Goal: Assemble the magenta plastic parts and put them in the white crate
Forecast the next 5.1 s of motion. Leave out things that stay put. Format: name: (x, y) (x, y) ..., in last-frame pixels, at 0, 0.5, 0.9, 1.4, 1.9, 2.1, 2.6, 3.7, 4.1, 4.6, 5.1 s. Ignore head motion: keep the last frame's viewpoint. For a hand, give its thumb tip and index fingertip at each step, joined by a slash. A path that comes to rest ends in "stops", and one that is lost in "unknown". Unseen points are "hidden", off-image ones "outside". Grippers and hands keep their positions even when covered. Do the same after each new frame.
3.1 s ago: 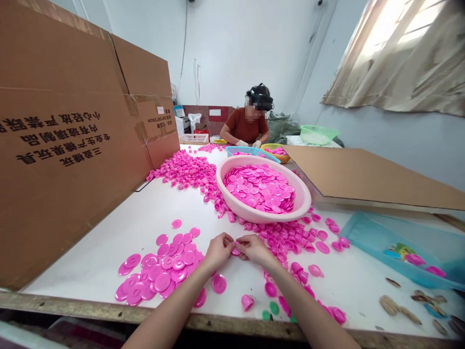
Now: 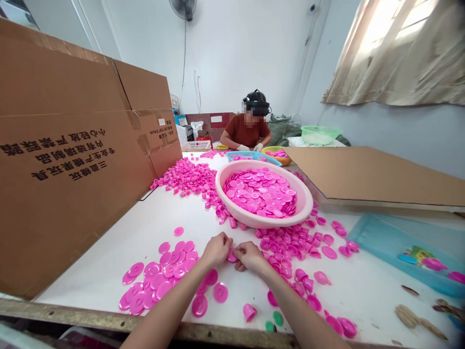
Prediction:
magenta plastic disc: hidden hidden hidden hidden (190, 247) (209, 245) (234, 260) hidden hidden hidden hidden
left hand: (230, 240)/(229, 244) (230, 236)/(230, 236) (215, 243)/(214, 246) (147, 263)/(148, 262) (191, 245)/(191, 243) (209, 240)/(209, 244) (232, 252)/(232, 256) (234, 236)/(235, 235) (164, 266)/(157, 282) (198, 248)/(192, 245) (206, 240)/(208, 241)
right hand: (233, 252)/(234, 255) (235, 252)/(236, 254) (231, 252)/(230, 257) (234, 227)/(228, 224) (232, 254)/(229, 255) (237, 248)/(234, 248) (233, 255)/(233, 256) (239, 260)/(242, 266) (250, 239)/(247, 235) (259, 235)/(259, 233) (233, 250)/(227, 250)

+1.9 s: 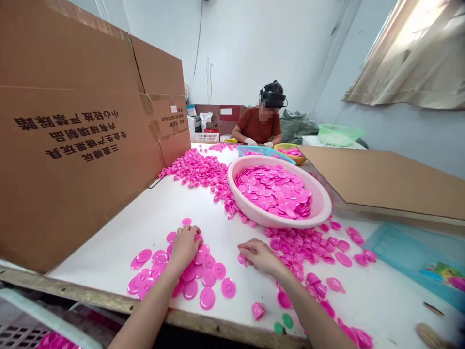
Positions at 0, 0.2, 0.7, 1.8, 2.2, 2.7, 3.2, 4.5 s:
magenta plastic disc: (198, 238) (219, 239) (243, 256) hidden hidden hidden hidden hidden
magenta plastic disc: hidden hidden hidden hidden (211, 235) (211, 235) (214, 237) (244, 250)
left hand: (200, 237)/(200, 235) (219, 234)/(220, 238) (241, 248)/(241, 252) (244, 232)/(244, 232) (175, 256)/(167, 271) (208, 241)/(201, 237) (216, 234)/(217, 235) (243, 230)/(239, 228)
right hand: (242, 250)/(238, 251) (248, 245)/(244, 244) (242, 251)/(242, 252) (247, 257)/(251, 263) (262, 237)/(258, 232) (271, 234)/(270, 231) (243, 246)/(236, 245) (247, 248)/(245, 251)

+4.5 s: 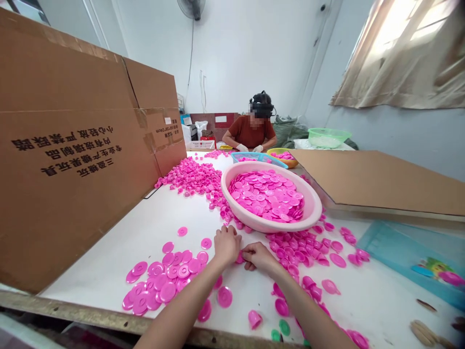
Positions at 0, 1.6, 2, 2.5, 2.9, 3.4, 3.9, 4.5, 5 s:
magenta plastic disc: (206, 243) (206, 243) (218, 247) (232, 252) (244, 257) (246, 261) hidden hidden hidden
magenta plastic cup: hidden (255, 246) (244, 260) (244, 261) (246, 263) hidden hidden hidden hidden
left hand: (237, 237)/(234, 236) (161, 282)/(161, 271) (214, 245)/(213, 247) (217, 244)/(216, 245) (240, 249)/(243, 254) (244, 242)/(243, 240) (247, 242)/(245, 240) (211, 244)/(209, 256) (127, 288)/(127, 285)
right hand: (241, 255)/(240, 259) (254, 245)/(249, 239) (243, 255)/(239, 256) (248, 245)/(244, 245) (244, 252)/(243, 251) (247, 256)/(247, 259) (247, 262)/(249, 258) (247, 253)/(242, 251) (275, 251)/(268, 245)

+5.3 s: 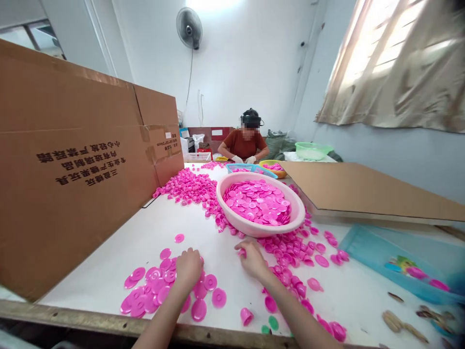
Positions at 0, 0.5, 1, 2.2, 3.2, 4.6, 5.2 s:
magenta plastic disc: hidden (221, 250) (234, 258) hidden hidden hidden hidden
magenta plastic cup: (242, 252) (234, 258) (235, 262) hidden hidden hidden hidden
left hand: (197, 259)/(197, 262) (220, 245)/(221, 246) (233, 254)/(232, 256) (229, 244)/(225, 246) (200, 260)/(201, 262) (236, 241)/(232, 241) (238, 245)/(234, 244)
right hand: (245, 253)/(237, 248) (239, 247)/(235, 245) (238, 255)/(237, 252) (230, 258)/(234, 264) (238, 251)/(234, 248) (235, 257)/(236, 260) (233, 260)/(236, 264)

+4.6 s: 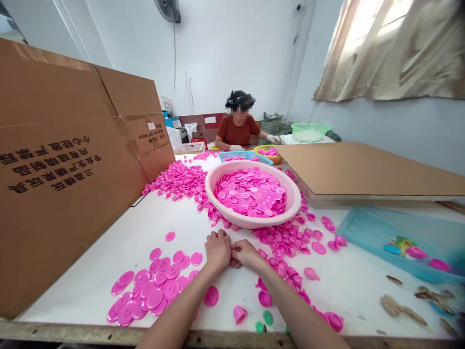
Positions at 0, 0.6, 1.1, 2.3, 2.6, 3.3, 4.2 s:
magenta plastic disc: hidden hidden hidden hidden hidden (199, 252) (214, 253)
left hand: (228, 235)/(225, 234) (231, 239)/(228, 237) (223, 237)/(223, 237) (152, 300)/(155, 289) unknown
right hand: (228, 252)/(228, 254) (226, 255)/(229, 258) (225, 270)/(228, 270) (239, 248)/(235, 244) (263, 238)/(262, 236) (230, 258)/(226, 258) (230, 247)/(224, 245)

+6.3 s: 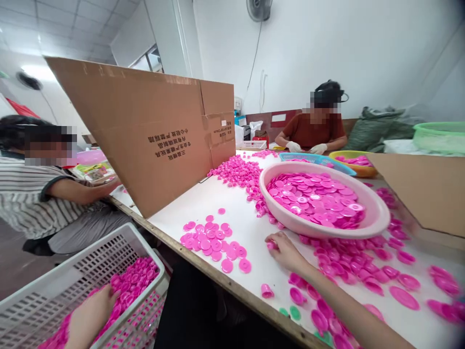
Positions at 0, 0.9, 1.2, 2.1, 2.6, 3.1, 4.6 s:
magenta plastic disc: hidden (246, 234) (258, 244) (261, 250) hidden hidden hidden
magenta plastic cup: (271, 246) (258, 246) (260, 251) hidden hidden hidden hidden
left hand: (118, 288)/(114, 297) (242, 227)/(244, 236) (256, 234)/(256, 242) (264, 233)/(263, 234) (241, 227)/(238, 231) (179, 227)/(181, 226) (255, 226)/(255, 227)
right hand: (273, 247)/(266, 242) (264, 235)/(260, 233) (258, 242)/(258, 242) (257, 246)/(265, 252) (262, 239)/(264, 243) (323, 254)/(315, 248) (270, 233)/(267, 230)

